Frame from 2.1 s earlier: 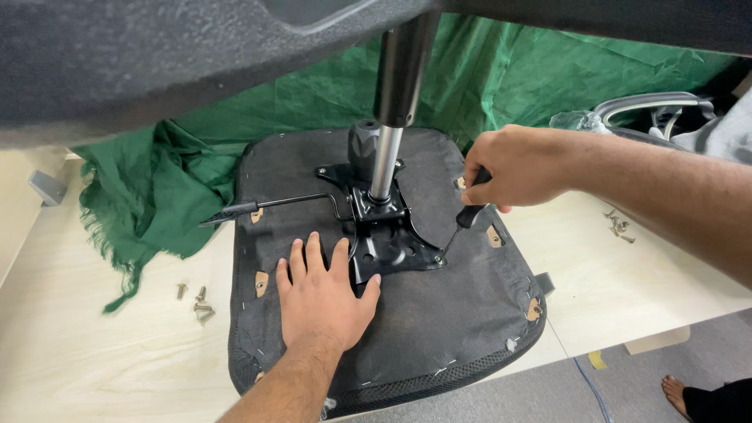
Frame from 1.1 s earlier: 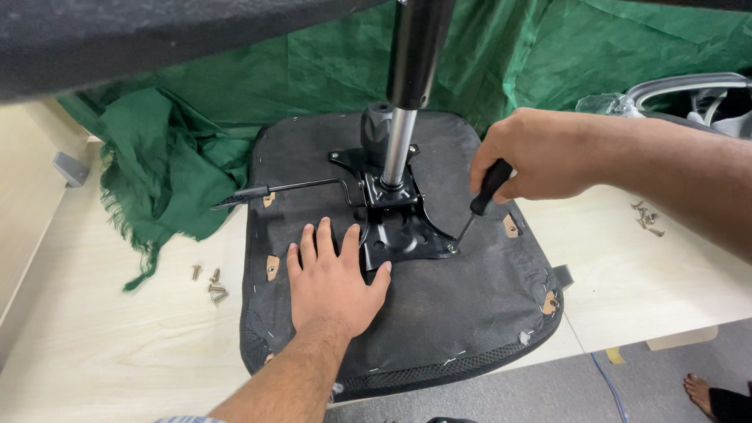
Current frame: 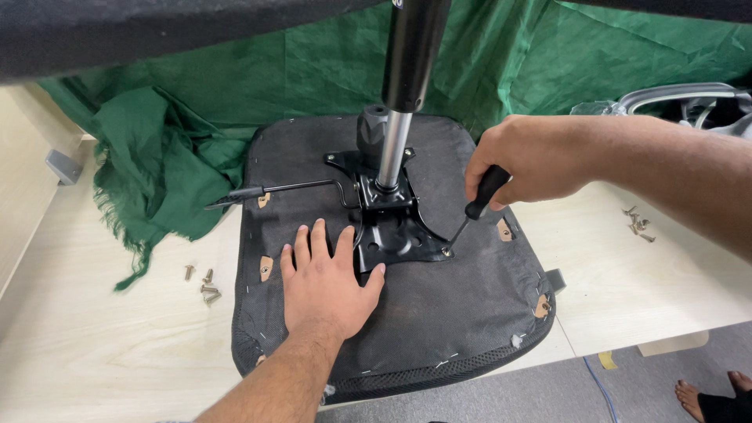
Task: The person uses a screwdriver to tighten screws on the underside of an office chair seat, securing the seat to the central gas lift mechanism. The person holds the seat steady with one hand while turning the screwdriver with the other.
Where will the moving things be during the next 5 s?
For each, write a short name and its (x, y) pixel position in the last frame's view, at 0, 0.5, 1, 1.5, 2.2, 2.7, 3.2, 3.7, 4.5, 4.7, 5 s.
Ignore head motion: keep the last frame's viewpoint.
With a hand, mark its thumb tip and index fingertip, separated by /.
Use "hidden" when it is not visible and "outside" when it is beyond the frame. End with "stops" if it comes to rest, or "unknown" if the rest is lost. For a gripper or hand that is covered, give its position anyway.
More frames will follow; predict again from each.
right hand: (489, 212)/(471, 197) (471, 196)/(495, 202) (489, 218)/(485, 201) (477, 193)/(502, 200) (494, 210)/(481, 194) (483, 209)/(480, 187) (482, 214)/(481, 192) (472, 201)/(486, 195) (469, 204)/(485, 195) (470, 203)/(491, 196) (470, 199)/(491, 194)

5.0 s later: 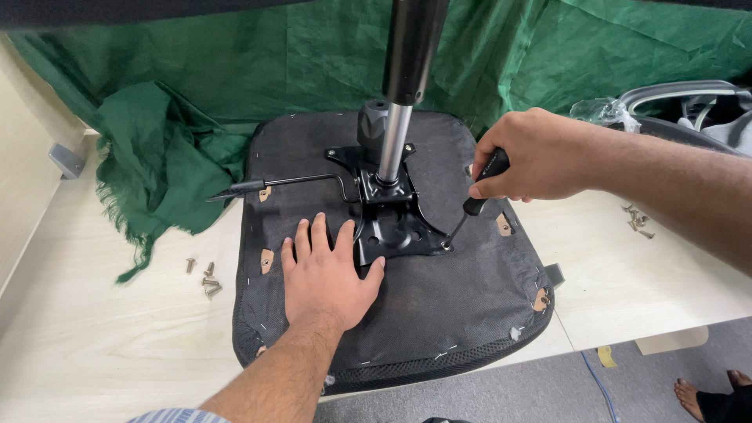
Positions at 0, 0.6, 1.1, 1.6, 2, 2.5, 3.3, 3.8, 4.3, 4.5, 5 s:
right hand: (469, 192)/(490, 187) (471, 191)/(489, 185) (470, 190)/(491, 187) (474, 200)/(492, 191) (486, 215)/(483, 197) (487, 205)/(483, 194) (490, 199)/(478, 189) (479, 189)/(496, 188) (476, 199)/(468, 180) (467, 191)/(484, 182) (479, 195)/(469, 178)

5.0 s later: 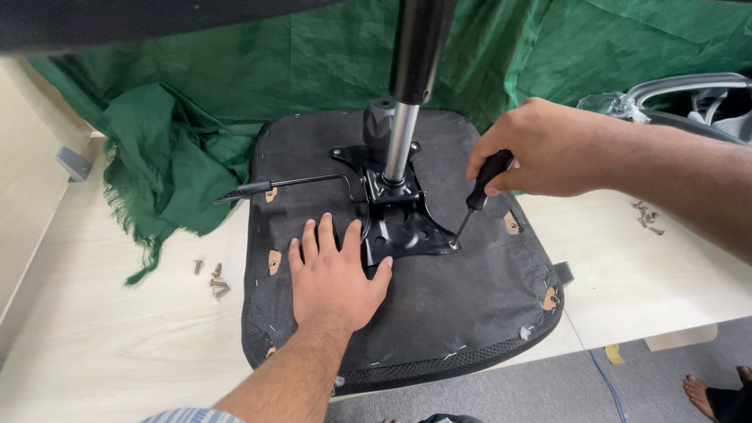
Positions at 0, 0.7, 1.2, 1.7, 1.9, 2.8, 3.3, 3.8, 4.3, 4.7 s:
right hand: (486, 194)/(476, 177) (486, 188)/(498, 184) (497, 204)/(487, 191) (498, 197)/(486, 187) (494, 197)/(488, 188) (485, 203)/(482, 190) (475, 186)/(492, 186) (483, 209)/(468, 200) (465, 188)/(484, 180) (490, 201)/(489, 188)

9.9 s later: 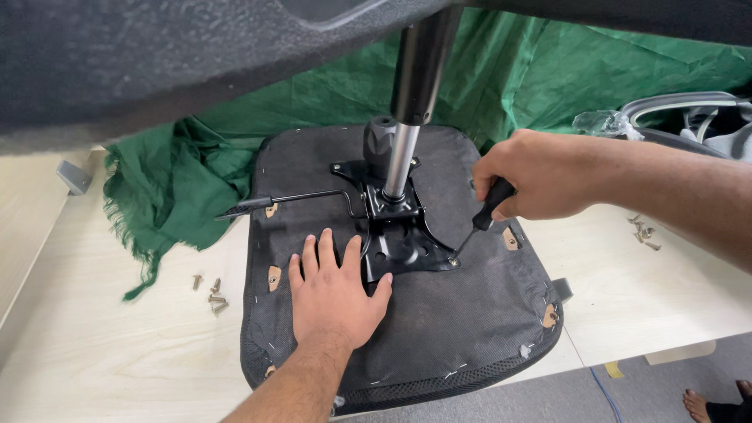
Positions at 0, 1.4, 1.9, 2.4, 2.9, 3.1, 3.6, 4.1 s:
black-handled screwdriver: (482, 220) (485, 223) (497, 231) (482, 226) (488, 228) (484, 226) (483, 223) (488, 219)
right hand: (492, 221)/(491, 202) (494, 222)/(495, 207) (504, 225)/(519, 223) (490, 227)/(495, 216) (496, 220)/(509, 215) (500, 227)/(486, 209) (499, 225)/(475, 216) (495, 222)/(499, 204)

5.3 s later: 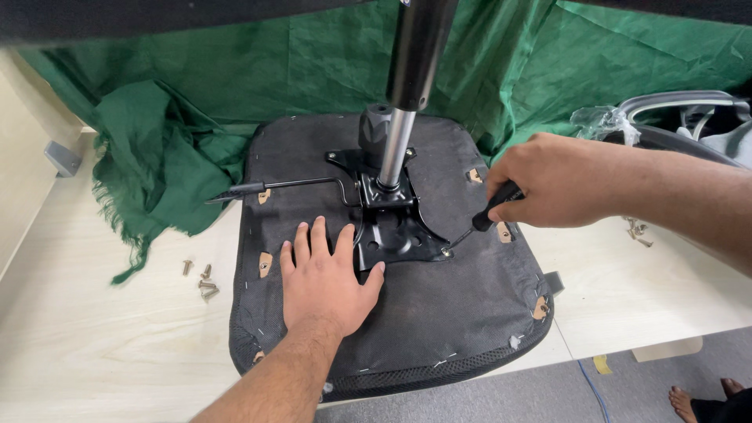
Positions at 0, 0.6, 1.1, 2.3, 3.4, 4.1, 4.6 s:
right hand: (501, 216)/(511, 211) (499, 219)/(495, 205) (502, 208)/(493, 195) (497, 207)/(481, 194) (473, 186)/(493, 190) (479, 205)/(482, 199) (471, 202)/(484, 202)

